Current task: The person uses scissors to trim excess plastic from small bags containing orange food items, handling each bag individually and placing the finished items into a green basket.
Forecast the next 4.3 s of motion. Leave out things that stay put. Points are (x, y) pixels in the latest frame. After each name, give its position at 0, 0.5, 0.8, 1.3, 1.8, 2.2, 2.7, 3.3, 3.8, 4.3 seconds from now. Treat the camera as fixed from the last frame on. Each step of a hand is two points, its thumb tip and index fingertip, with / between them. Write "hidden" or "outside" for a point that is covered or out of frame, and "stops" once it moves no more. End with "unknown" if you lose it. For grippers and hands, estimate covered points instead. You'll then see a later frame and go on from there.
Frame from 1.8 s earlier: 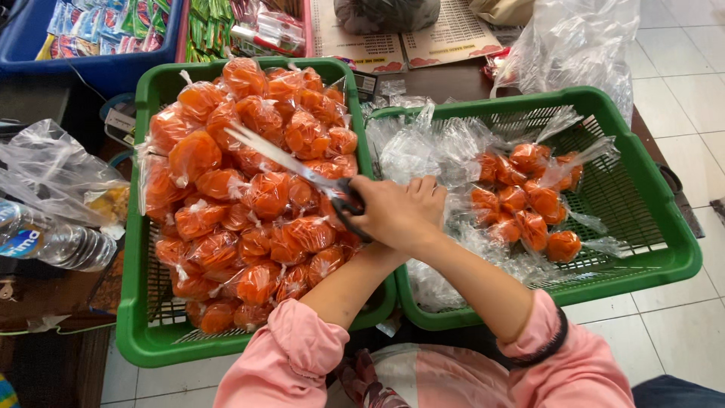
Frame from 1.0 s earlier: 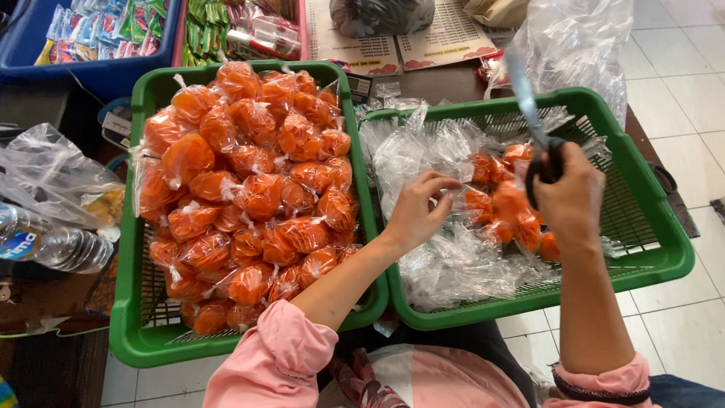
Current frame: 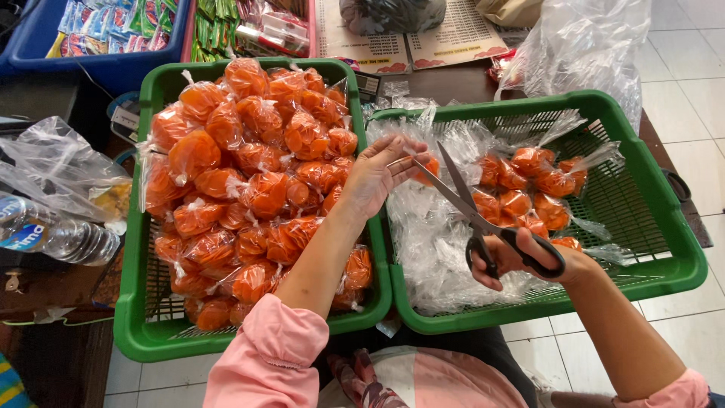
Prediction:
black-handled scissors: (476, 218) (454, 190) (451, 186) (449, 185) (516, 134) (520, 113) (288, 169) (511, 142) (549, 121) (531, 134)
small bag of orange food: (426, 170) (446, 180) (445, 180) (447, 181) (457, 181) (457, 154) (387, 176) (311, 200) stops
small bag of orange food: (530, 161) (530, 161) (530, 161) (530, 161) (530, 161) (530, 161) (530, 161) (526, 159) (506, 170) (471, 182)
left hand: (402, 137)/(405, 138) (424, 150)/(428, 150) (425, 151)/(429, 153) (432, 152)/(437, 157) (423, 150)/(428, 157) (456, 193)/(455, 201) (436, 209)/(442, 187) (438, 212)/(448, 209) (446, 190)/(446, 136) (432, 157)/(444, 168)
right hand: (525, 228)/(480, 269) (504, 184)/(451, 243) (507, 179)/(448, 240) (498, 178)/(449, 235) (476, 171)/(477, 175) (447, 166)/(476, 151) (318, 206)/(324, 178) (513, 166)/(533, 156) (516, 164)/(522, 160) (510, 166)/(504, 175)

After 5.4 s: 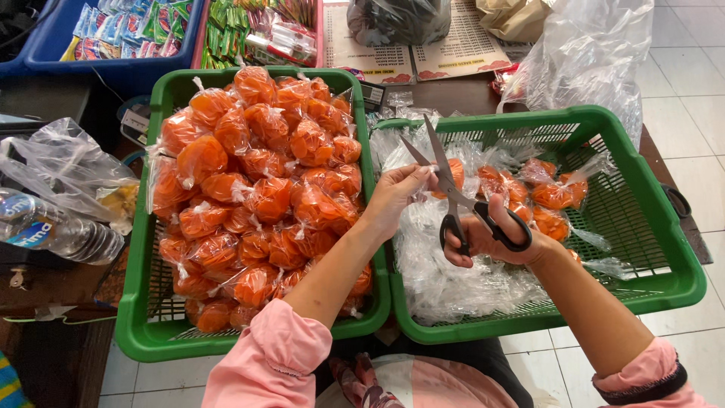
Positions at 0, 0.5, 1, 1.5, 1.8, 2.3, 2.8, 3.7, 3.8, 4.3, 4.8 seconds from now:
black-handled scissors: (453, 194) (453, 193) (453, 196) (497, 143) (431, 113) (297, 129) (512, 157) (520, 134) (511, 149) (473, 207) (456, 193)
small bag of orange food: (450, 176) (452, 169) (451, 174) (462, 176) (403, 114) (295, 169) stops
small bag of orange food: (513, 188) (513, 188) (513, 188) (513, 188) (513, 188) (513, 188) (525, 189) (466, 172) (440, 190) (415, 186) (420, 185)
left hand: (428, 167)/(434, 179) (432, 171)/(437, 182) (434, 175)/(437, 184) (434, 172)/(437, 181) (439, 199)/(439, 204) (441, 208)/(443, 190) (441, 206)/(444, 198) (420, 153)/(435, 156) (413, 142)/(422, 162) (404, 144)/(405, 158) (414, 147)/(415, 159)
right hand: (501, 194)/(455, 247) (504, 190)/(454, 247) (504, 194)/(463, 250) (454, 160)/(461, 177) (388, 132)/(408, 102) (298, 173)/(315, 143) (518, 187)/(541, 176) (496, 162)/(489, 165) (538, 174)/(495, 191) (527, 207)/(486, 261) (512, 181)/(470, 243)

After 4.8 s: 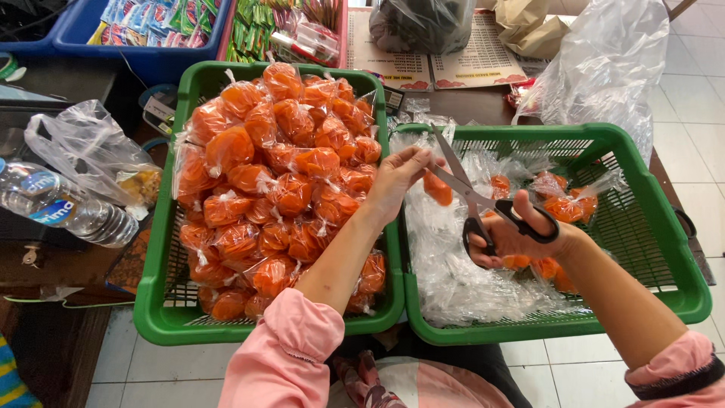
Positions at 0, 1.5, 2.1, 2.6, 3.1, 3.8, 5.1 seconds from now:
black-handled scissors: (471, 196) (486, 150) (316, 89) (459, 118) (647, 162) (480, 147) (473, 193)
small bag of orange food: (437, 186) (444, 189) (321, 112) (319, 136) stops
small bag of orange food: (563, 209) (563, 209) (563, 209) (563, 209) (563, 209) (459, 223) (452, 189)
left hand: (433, 149)/(433, 160) (440, 156)/(447, 165) (439, 193)/(443, 182) (452, 206)/(459, 194) (461, 204)/(469, 201) (472, 201)/(476, 196) (445, 165)/(453, 157)
right hand: (527, 187)/(481, 246) (439, 190)/(464, 172) (320, 130)/(334, 111) (422, 134)/(446, 128) (613, 184)/(636, 188) (470, 181)/(481, 173) (532, 184)/(482, 247)

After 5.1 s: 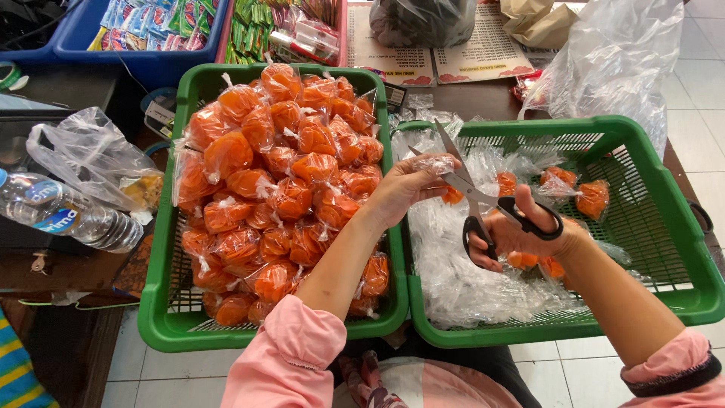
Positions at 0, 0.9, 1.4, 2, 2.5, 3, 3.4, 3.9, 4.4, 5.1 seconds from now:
black-handled scissors: (472, 194) (556, 146) (544, 134) (275, 188) (469, 135) (534, 153) (510, 150) (505, 135) (481, 223) (465, 186)
small bag of orange food: (451, 190) (451, 186) (481, 157) (303, 188) stops
small bag of orange food: (591, 198) (591, 198) (591, 198) (591, 198) (591, 198) (591, 198) (522, 204) (451, 209) (436, 181) (450, 191)
left hand: (443, 166)/(452, 157) (442, 163)/(457, 165) (443, 171)/(448, 178) (460, 233)/(445, 216) (453, 225)/(453, 223) (455, 215)/(445, 219) (463, 207)/(466, 189) (456, 191)/(462, 192) (425, 146)/(437, 150) (444, 151)/(456, 151)
right hand: (533, 185)/(483, 249) (542, 169)/(521, 182) (480, 153)/(500, 154) (319, 213)/(319, 178) (455, 167)/(477, 161) (530, 187)/(542, 186) (479, 190)/(496, 183) (487, 169)/(492, 176) (535, 244)/(502, 283) (535, 181)/(471, 245)

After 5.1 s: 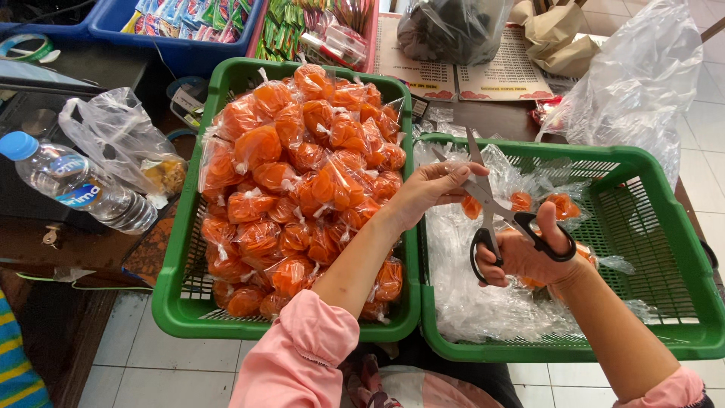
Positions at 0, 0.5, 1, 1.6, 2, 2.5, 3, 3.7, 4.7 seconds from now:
black-handled scissors: (488, 202) (485, 199) (487, 200) (552, 167) (448, 139) (307, 120) (542, 171) (578, 210) (522, 199)
small bag of orange food: (471, 205) (472, 205) (472, 209) (493, 189) (410, 143) (360, 141) (320, 140) stops
small bag of orange food: hidden hidden hidden hidden (545, 246) (545, 246) (545, 246) (543, 221) (462, 198)
left hand: (473, 166)/(484, 167) (477, 172)/(487, 178) (479, 178)/(491, 191) (468, 161)/(485, 173) (470, 208)/(474, 209) (476, 214)/(467, 208) (471, 213)/(472, 211) (476, 211)/(479, 212) (454, 162)/(461, 173)
right hand: (561, 204)/(489, 261) (557, 199)/(485, 256) (548, 198)/(496, 250) (494, 192)/(499, 186) (398, 162)/(424, 137) (322, 152)/(334, 125) (533, 198)/(549, 197) (540, 222)/(562, 223) (533, 223)/(510, 232)

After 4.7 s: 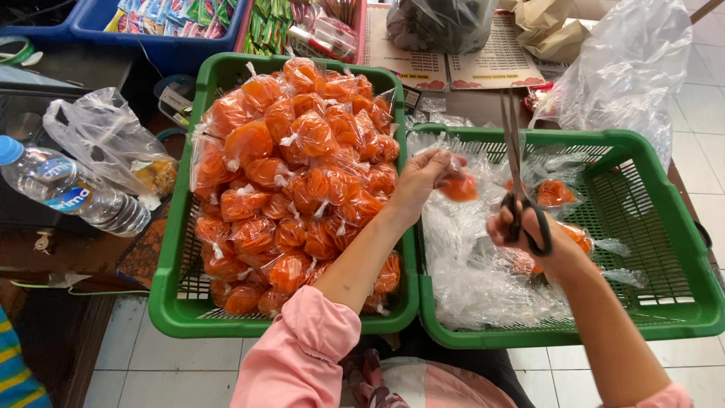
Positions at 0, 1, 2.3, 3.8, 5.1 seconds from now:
black-handled scissors: (518, 185) (479, 190) (525, 143) (538, 153) (539, 149)
small bag of orange food: (458, 186) (465, 187) (474, 181) (300, 159) (300, 159)
small bag of orange food: (554, 194) (554, 194) (554, 194) hidden (518, 194)
left hand: (448, 150)/(456, 161) (451, 154)/(454, 161) (443, 147)/(446, 159) (463, 195)/(466, 187) (478, 181)/(470, 195)
right hand: (529, 209)/(507, 219) (541, 187)/(485, 242) (480, 174)/(489, 167) (510, 146)/(521, 149) (531, 186)/(529, 182)

